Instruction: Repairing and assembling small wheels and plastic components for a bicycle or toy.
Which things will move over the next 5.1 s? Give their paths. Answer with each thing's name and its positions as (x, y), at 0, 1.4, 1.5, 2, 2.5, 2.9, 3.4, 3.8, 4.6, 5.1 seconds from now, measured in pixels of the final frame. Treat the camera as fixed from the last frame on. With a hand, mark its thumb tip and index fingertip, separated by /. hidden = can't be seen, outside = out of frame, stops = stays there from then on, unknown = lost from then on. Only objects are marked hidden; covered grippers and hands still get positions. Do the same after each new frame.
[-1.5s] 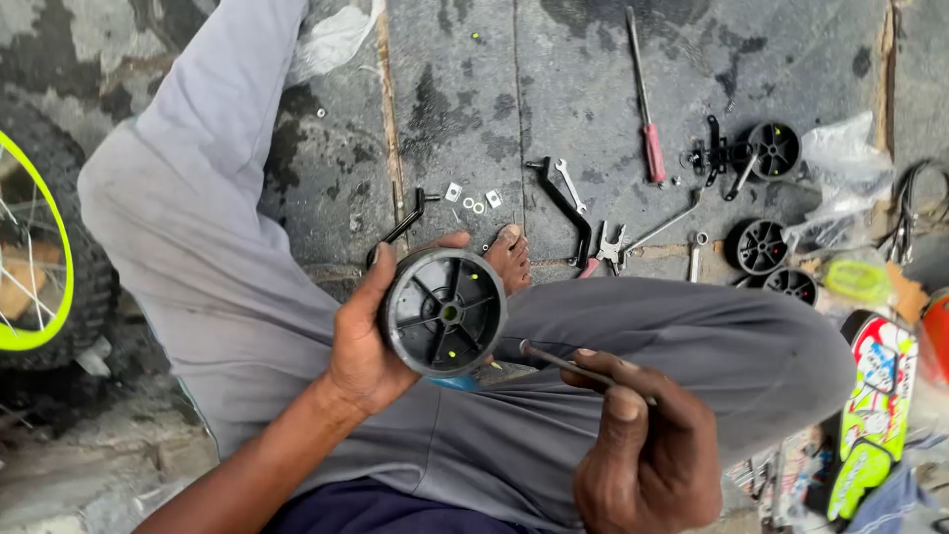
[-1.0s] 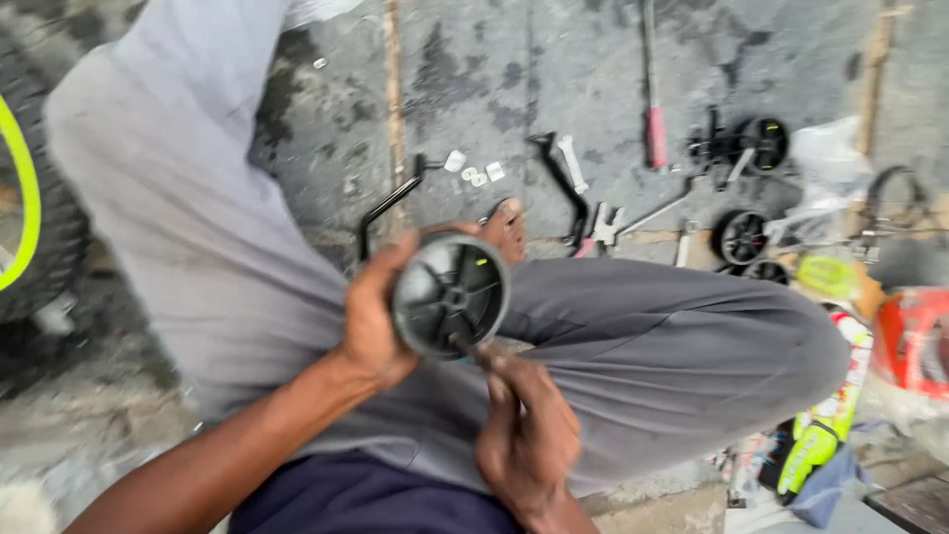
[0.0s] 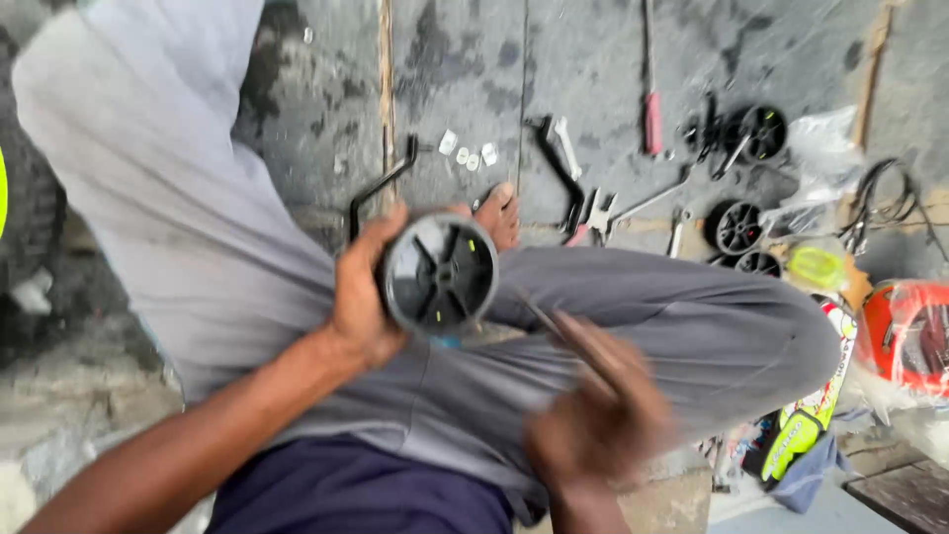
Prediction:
black plastic training wheel: (440, 274) (449, 263) (468, 260) (437, 281) (455, 258) (442, 230) (506, 230) (548, 169) (548, 196) (589, 163)
neon green hubcap: hidden hidden hidden hidden hidden hidden (466, 231) (438, 205) (460, 196) (460, 196)
long metal nail: (549, 322) (488, 291) (494, 285) (519, 262) hidden hidden hidden hidden hidden hidden
bent black wheel bracket: (381, 182) (381, 182) (381, 182) (381, 182) (381, 182) (381, 182) (381, 182) (381, 182) (401, 137) (460, 183)
left hand: (395, 208)/(463, 214) (414, 193)/(476, 211) (437, 204)/(492, 227) (396, 210)/(468, 213) (411, 189)/(479, 198) (426, 169)/(439, 198) (466, 244)/(458, 211) (429, 208)/(422, 203) (417, 165)/(399, 130) (480, 181)/(480, 147)
right hand: (554, 354)/(602, 355) (531, 310)/(537, 291) (467, 262)/(464, 250) (581, 274)/(588, 261) (536, 343)/(525, 327) (438, 300)/(469, 251) (540, 238)/(536, 261) (537, 183)/(553, 189) (549, 190)/(559, 174) (576, 172)/(560, 169)

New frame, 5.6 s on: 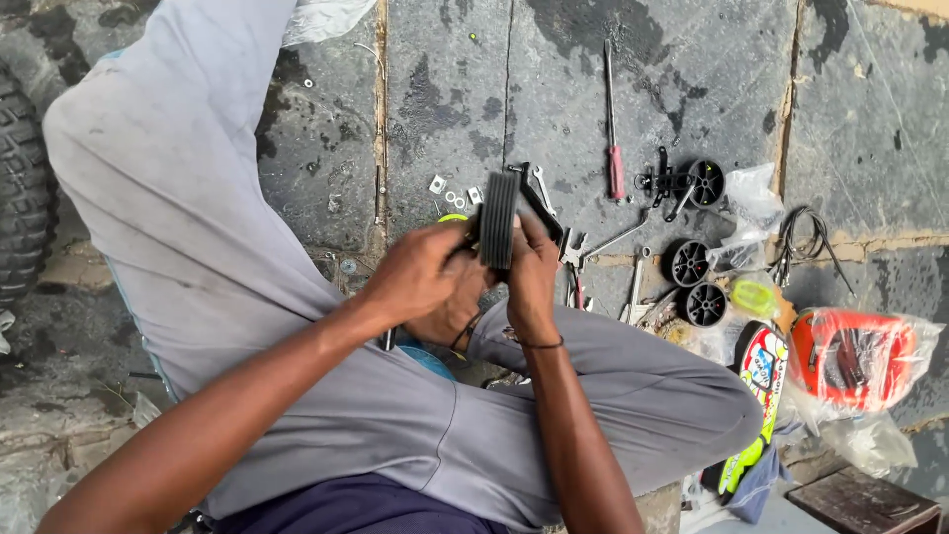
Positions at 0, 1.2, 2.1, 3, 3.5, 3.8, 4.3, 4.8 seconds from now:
black plastic training wheel: (500, 220) (416, 143) (414, 148) (410, 153) (416, 155) (421, 162) (424, 161) (423, 175)
bent black wheel bracket: (464, 243) (340, 247) (335, 266) (366, 182) (370, 186) (382, 198) (401, 217) (402, 231)
small metal washer: (451, 197) (431, 140) (415, 147) (414, 149) (422, 151) (426, 153) (433, 155) (433, 172)
left hand: (471, 257)/(476, 235) (421, 184)/(414, 181) (417, 188)/(409, 190) (419, 185)/(407, 187) (425, 193)/(404, 197) (420, 186)/(410, 207) (412, 178)/(421, 189) (397, 179)/(410, 187)
right hand: (522, 222)/(506, 230) (442, 142)/(443, 139) (481, 166)/(483, 165) (446, 159)/(445, 149) (440, 168)/(444, 148) (438, 176)/(440, 164) (568, 267)/(567, 280) (549, 269)/(557, 280)

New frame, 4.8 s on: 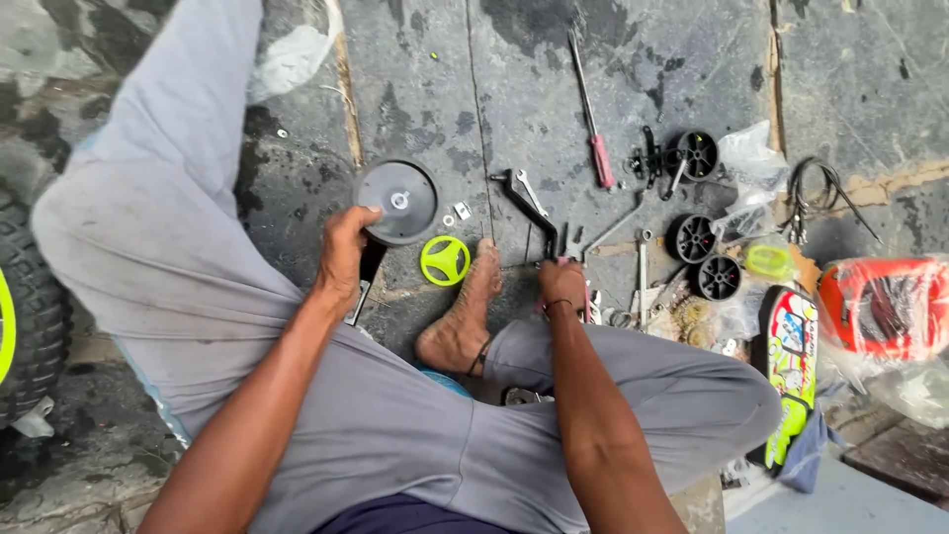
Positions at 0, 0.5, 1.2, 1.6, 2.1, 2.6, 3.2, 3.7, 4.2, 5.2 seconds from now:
black plastic training wheel: (396, 202) (400, 212) (412, 234) (419, 237) (413, 242) (420, 240) (389, 188) (396, 181) (447, 239) (478, 353)
neon green hubcap: (445, 260) (445, 260) (445, 260) (445, 260) (445, 260) (445, 260) (445, 260) (458, 235) (461, 251) (465, 381)
bent black wheel bracket: (369, 267) (344, 268) (306, 269) (300, 256) (298, 261) (300, 253) (330, 280) (367, 227) (354, 315) hidden
pink-handled pliers: (571, 258) (660, 255) (464, 294) (471, 296) (448, 314) (470, 293) (520, 235) (504, 228) stops
small metal washer: (399, 200) (403, 214) (418, 238) hidden hidden hidden (392, 189) (397, 182) hidden hidden
thin metal cotter pin: hidden hidden (421, 235) (421, 241) (420, 248) (406, 217) (391, 185) hidden hidden hidden
left hand: (370, 210)/(387, 215) (395, 229)/(401, 214) (412, 250)/(391, 231) (418, 257)/(387, 226) (414, 261)/(389, 243) (419, 256)/(393, 242) (389, 195)/(378, 185) (334, 179)/(358, 160) (405, 257)/(422, 227) (473, 398)/(454, 330)
right hand: (550, 265)/(561, 275) (672, 260)/(670, 252) (471, 328)/(458, 330) (474, 323)/(471, 323) (479, 337)/(454, 353) (470, 333)/(473, 343) (509, 256)/(524, 239) (450, 251)/(470, 222) (458, 285)/(479, 242) (539, 369)/(521, 307)

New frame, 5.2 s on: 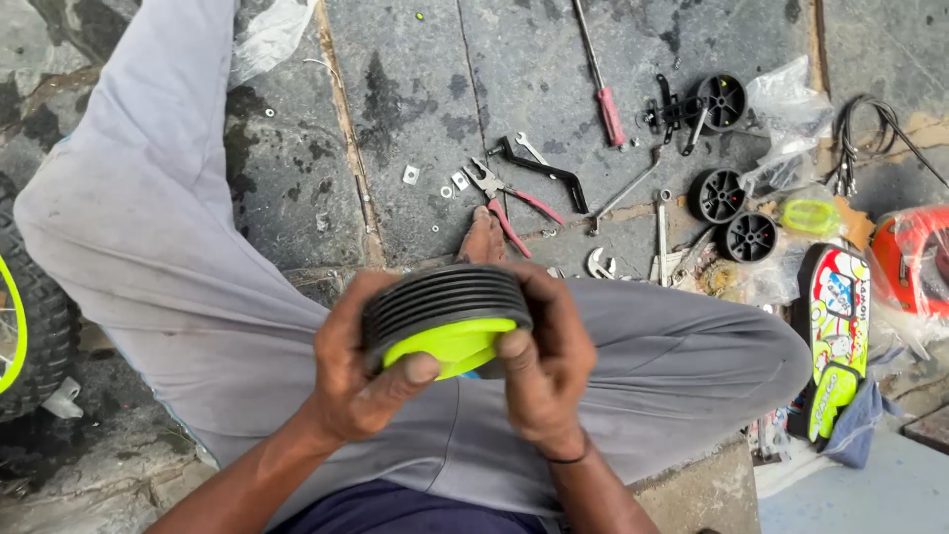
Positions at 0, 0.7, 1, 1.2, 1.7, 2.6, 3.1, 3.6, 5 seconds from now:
black plastic training wheel: (445, 316) (432, 294) (442, 304) (421, 284) (362, 277) hidden hidden hidden hidden
neon green hubcap: (448, 347) (446, 327) (449, 338) (425, 312) (384, 309) hidden hidden hidden hidden
black plastic training wheel: (721, 102) (721, 102) (721, 102) (721, 102) (721, 102) (721, 102) (744, 153) (468, 161) (455, 134)
left hand: (431, 363)/(421, 293) (434, 318)/(401, 290) (429, 323)/(412, 273) (406, 275)/(383, 261) (345, 278)/(316, 249) (414, 240)/(434, 241) (333, 167)/(351, 175) (418, 189)/(440, 202) (401, 175)/(420, 188)
right hand: (509, 330)/(502, 266) (423, 339)/(485, 240) (469, 301)/(479, 246) (418, 336)/(456, 246) (409, 333)/(484, 221) (648, 178)/(658, 171) (750, 163)/(746, 173) (514, 230)/(525, 213) (494, 237)/(501, 215)

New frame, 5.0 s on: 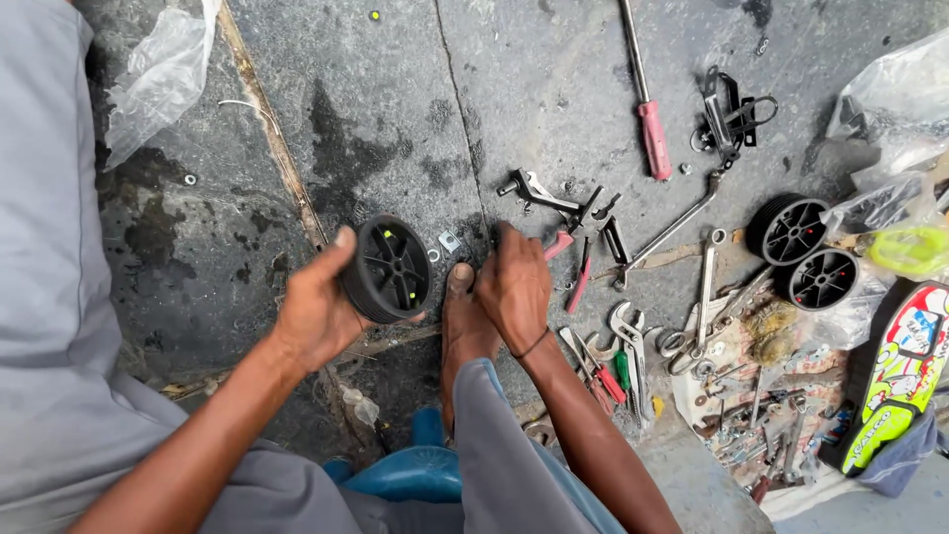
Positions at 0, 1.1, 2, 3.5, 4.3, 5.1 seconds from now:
long metal nail: hidden (597, 279) (553, 221) hidden hidden (580, 286)
black plastic training wheel: (389, 268) (508, 273) (523, 265) (528, 241) (518, 243) (495, 219)
left hand: (347, 240)/(388, 228) (443, 218)/(511, 212) (463, 206)/(526, 205) (480, 194)/(532, 169) (472, 194)/(529, 176) (424, 179)/(483, 147)
right hand: (497, 260)/(507, 230) (645, 315)/(671, 303) (599, 246)/(619, 232) (511, 301)/(510, 296) (505, 294)/(505, 287) (602, 312)/(625, 298)

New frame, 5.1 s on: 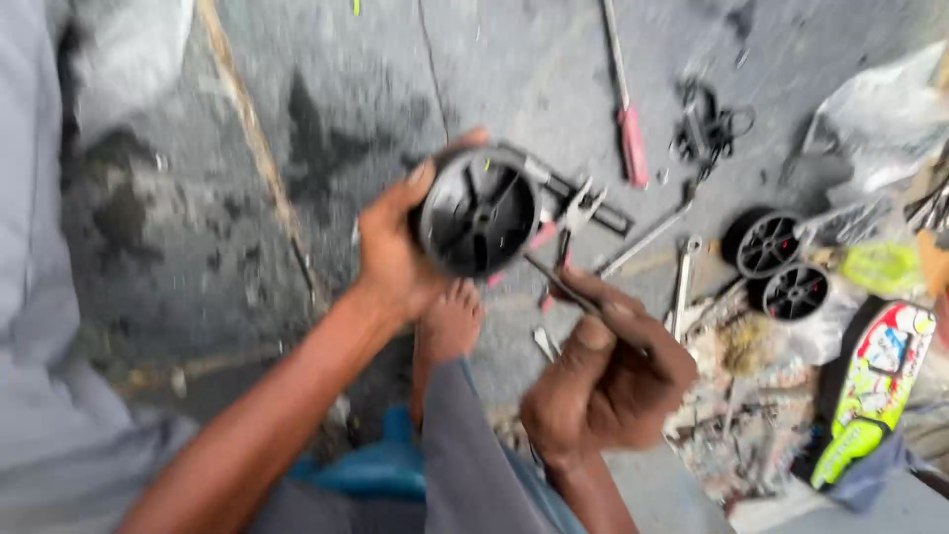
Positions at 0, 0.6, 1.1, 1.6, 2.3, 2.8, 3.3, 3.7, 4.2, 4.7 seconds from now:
long metal nail: (560, 283) (509, 258) (515, 253) (539, 224) (504, 214) stops
black plastic training wheel: (477, 212) (469, 242) (482, 248) (422, 176) (400, 181) (426, 190) (459, 215) (351, 198) (316, 238) (346, 262)
neon green hubcap: hidden hidden (446, 215) (397, 180) (321, 183) (282, 177) stops
bent black wheel bracket: (564, 190) (564, 190) (564, 190) (564, 190) (565, 178) (670, 213) (518, 286) (428, 321) (253, 394) (246, 402)
left hand: (406, 168)/(469, 138) (427, 211)/(492, 170) (454, 222)/(493, 182) (455, 183)/(402, 138) (366, 206)/(302, 142) (436, 243)/(433, 138) (450, 240)/(456, 145) (330, 300)/(383, 232) (338, 274)/(329, 245) (367, 307)/(355, 248)
right hand: (581, 310)/(605, 297) (538, 278)/(553, 265) (519, 268)/(527, 261) (571, 212)/(555, 228) (537, 180)/(559, 149) (611, 243)/(648, 211) (489, 300)/(496, 260) (407, 295)/(415, 274) (424, 262)/(411, 241) (372, 277)/(370, 266)

